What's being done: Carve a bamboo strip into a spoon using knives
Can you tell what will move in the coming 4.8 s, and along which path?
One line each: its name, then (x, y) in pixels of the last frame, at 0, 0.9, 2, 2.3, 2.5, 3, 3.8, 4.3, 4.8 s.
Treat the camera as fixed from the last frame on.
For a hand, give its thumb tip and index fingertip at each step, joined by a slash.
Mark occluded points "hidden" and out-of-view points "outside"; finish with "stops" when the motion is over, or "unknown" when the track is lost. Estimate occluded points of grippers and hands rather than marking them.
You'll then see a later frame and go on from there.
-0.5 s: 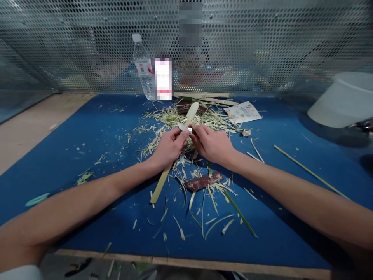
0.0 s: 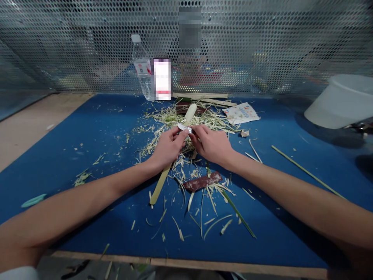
left hand: (190, 131)/(192, 135) (190, 132)/(193, 135) (190, 136)/(187, 145) (190, 137)/(187, 145) (190, 134)/(187, 144) (190, 137)/(186, 145) (189, 137)/(186, 144) (189, 135)/(186, 143) (189, 134)/(189, 139)

